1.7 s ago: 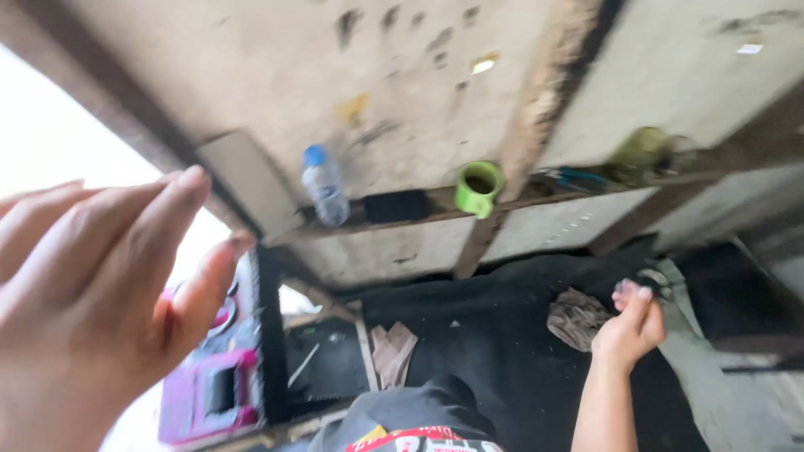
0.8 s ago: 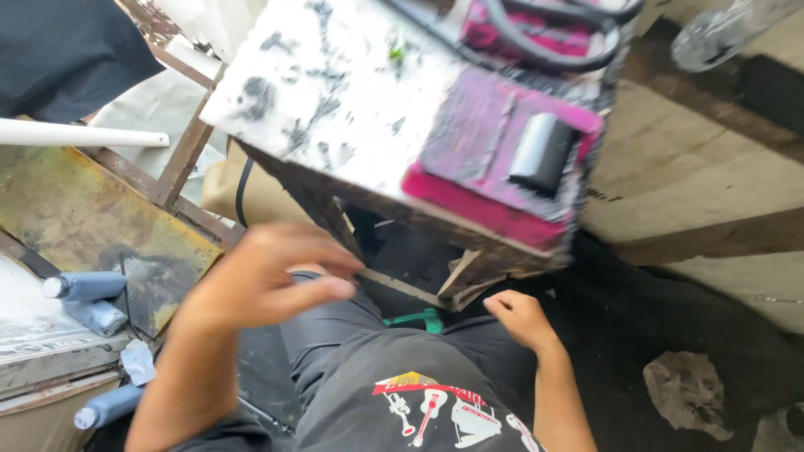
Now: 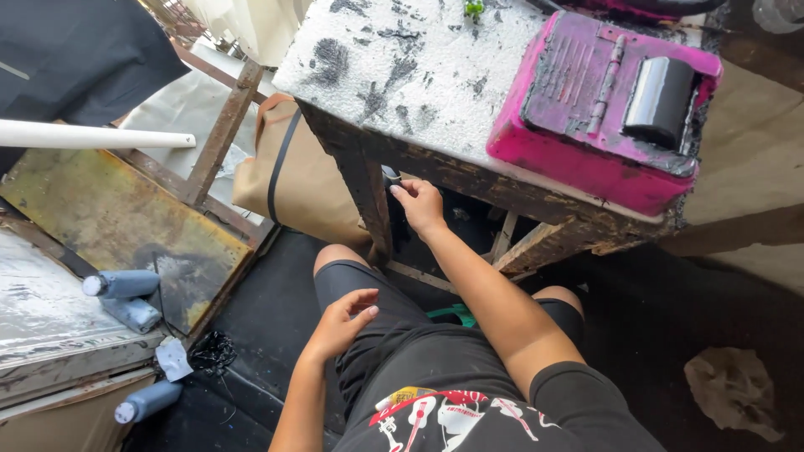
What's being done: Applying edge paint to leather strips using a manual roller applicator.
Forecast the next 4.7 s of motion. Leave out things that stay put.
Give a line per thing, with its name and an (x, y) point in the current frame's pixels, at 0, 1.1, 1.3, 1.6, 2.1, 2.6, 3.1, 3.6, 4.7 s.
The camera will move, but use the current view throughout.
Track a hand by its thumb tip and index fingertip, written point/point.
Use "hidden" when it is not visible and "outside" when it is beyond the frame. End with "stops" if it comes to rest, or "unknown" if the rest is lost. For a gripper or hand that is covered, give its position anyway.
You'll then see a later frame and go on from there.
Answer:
black leather strip: (279, 163) (282, 160) (293, 169) (306, 187) (323, 270) (356, 286) (335, 302) (341, 338) (345, 352)
left hand: (377, 310)/(379, 291) (291, 175)/(272, 172) (292, 181)/(278, 181) (307, 194)/(301, 194) (341, 257)/(346, 241) (319, 235)/(321, 209) (317, 240)/(319, 233) (277, 250)/(286, 228) (240, 267)/(242, 248)
right hand: (393, 188)/(399, 184) (448, 302)/(444, 287) (480, 307)/(474, 290) (467, 305)/(458, 290) (395, 309)/(384, 300) (472, 348)/(466, 307) (496, 320)/(481, 310) (505, 342)/(500, 317) (573, 344)/(577, 334)

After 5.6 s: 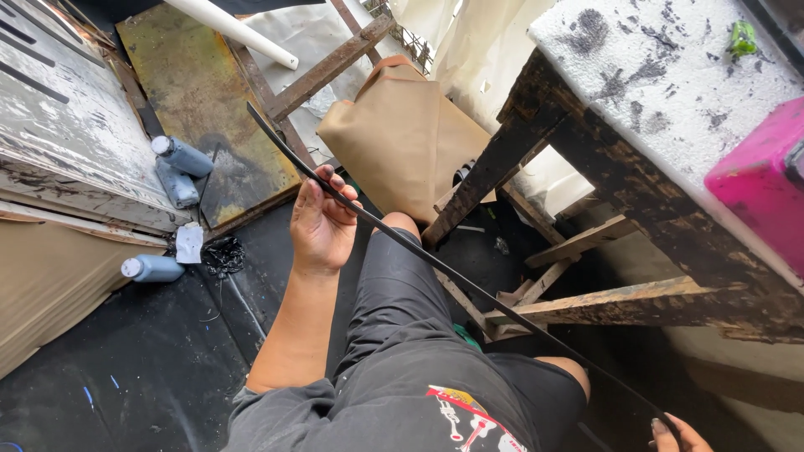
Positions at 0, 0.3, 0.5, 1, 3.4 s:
black leather strip: (459, 279) (465, 275) (469, 278) (465, 284) (563, 447)
left hand: (313, 185)/(328, 170) (326, 186)/(339, 171) (332, 183)/(342, 169) (339, 173)/(343, 177) (433, 293)/(453, 294)

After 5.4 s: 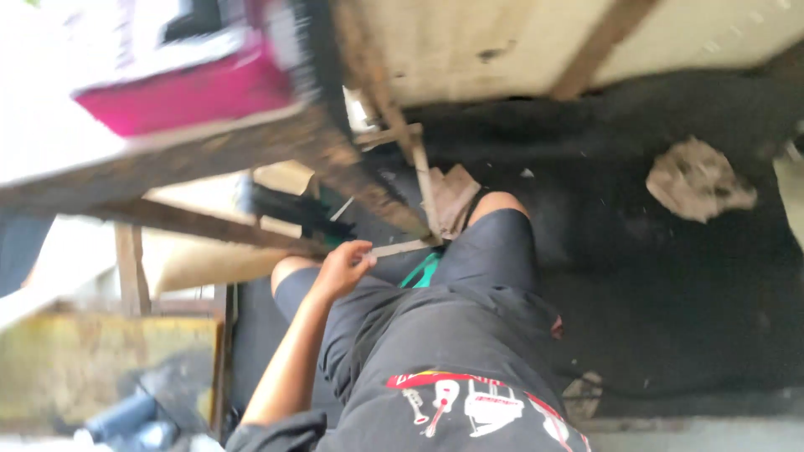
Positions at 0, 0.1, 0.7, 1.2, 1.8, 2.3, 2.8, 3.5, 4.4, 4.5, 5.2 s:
black leather strip: hidden hidden hidden hidden hidden (301, 279) (326, 297) (340, 296) (409, 281) (420, 279) (412, 277)
left hand: (371, 262)/(370, 245) (352, 250)/(349, 237) (301, 220)/(281, 216) (319, 267)/(312, 258) (318, 340)/(310, 330) (298, 283)/(305, 264) (328, 294)/(336, 277) (330, 286)/(336, 275) (282, 282)/(295, 269) (274, 284)/(289, 270) (246, 315)/(254, 301)

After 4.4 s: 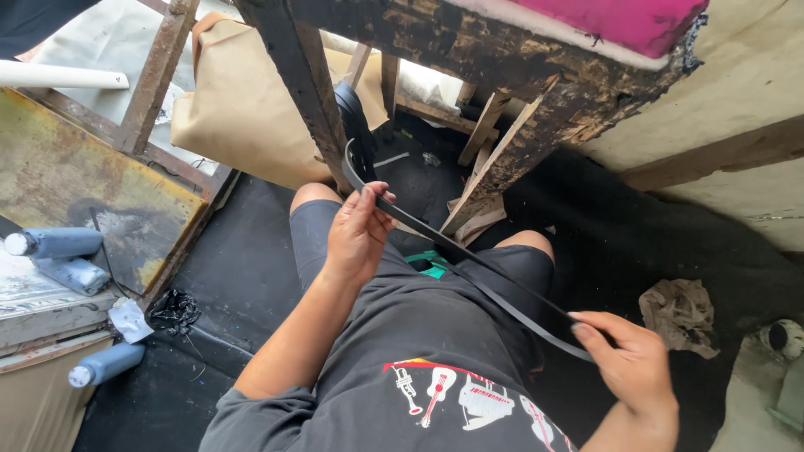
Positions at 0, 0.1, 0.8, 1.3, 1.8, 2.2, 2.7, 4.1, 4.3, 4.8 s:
black leather strip: (484, 264) (495, 269) (493, 262) (489, 276) (481, 267) (458, 281) (466, 299) (631, 257) (635, 252) (605, 257)
left hand: (367, 191)/(384, 187) (360, 188)/(379, 184) (324, 200)/(339, 192) (298, 211)/(324, 183) (313, 210)/(337, 201) (347, 209)/(377, 206) (486, 220)/(484, 257) (613, 269)/(627, 278) (610, 273)/(634, 247) (607, 286)/(624, 238)
right hand: (577, 329)/(573, 317) (593, 335)/(592, 322) (635, 348)/(640, 334) (611, 341)/(617, 332) (575, 336)/(578, 334) (512, 320)/(509, 305) (513, 232)/(512, 185) (658, 248)/(669, 210) (659, 252)/(670, 215) (659, 259)/(668, 235)

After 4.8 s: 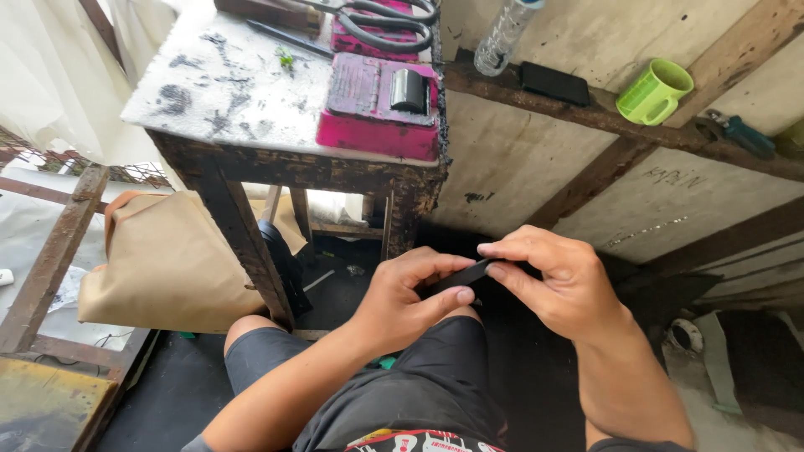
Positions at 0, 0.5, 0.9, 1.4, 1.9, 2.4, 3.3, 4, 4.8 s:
black leather strip: (462, 275) (226, 165) outside (274, 67) (282, 75) (303, 83) (442, 99) (401, 87) (366, 89)
left hand: (471, 294)/(469, 261) (179, 191)/(178, 165) outside (255, 80)/(260, 47) (243, 72)/(242, 65) (272, 77)/(269, 74) (426, 88)/(416, 98) (388, 90)/(389, 82) (342, 81)/(340, 89)
right hand: (490, 266)/(485, 249) (548, 115)/(550, 107) (439, 67)/(429, 58) (410, 82)/(397, 75) (404, 85)/(388, 79) (426, 91)/(410, 89) (552, 113)/(546, 111) (464, 75)/(438, 82) (488, 88)/(464, 95)

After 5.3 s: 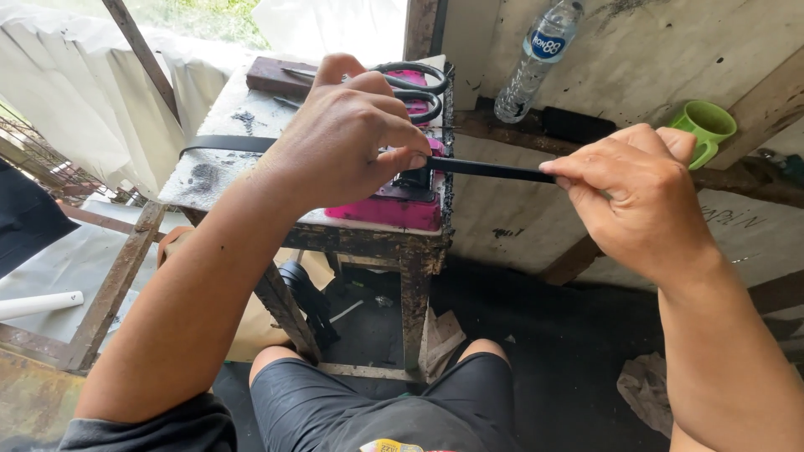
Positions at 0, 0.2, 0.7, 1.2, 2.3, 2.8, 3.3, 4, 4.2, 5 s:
black leather strip: (446, 164) (451, 164) (399, 157) (364, 157) (474, 173) (381, 154) (378, 157) (466, 166) (479, 166) (421, 161)
left hand: (430, 157)/(421, 164) (438, 161)/(434, 159) (381, 156)/(381, 153) (327, 154)/(324, 153) (462, 162)/(454, 171) (316, 151)/(317, 151) (322, 152)/(318, 154) (428, 159)/(429, 159) (437, 152)/(433, 154) (361, 160)/(361, 157)
right hand: (564, 168)/(544, 173) (541, 160)/(528, 155) (474, 145)/(447, 148) (461, 148)/(433, 155) (503, 176)/(486, 162) (484, 153)/(467, 152) (481, 156)/(463, 155) (587, 171)/(571, 171) (592, 174)/(574, 167) (498, 163)/(481, 157)

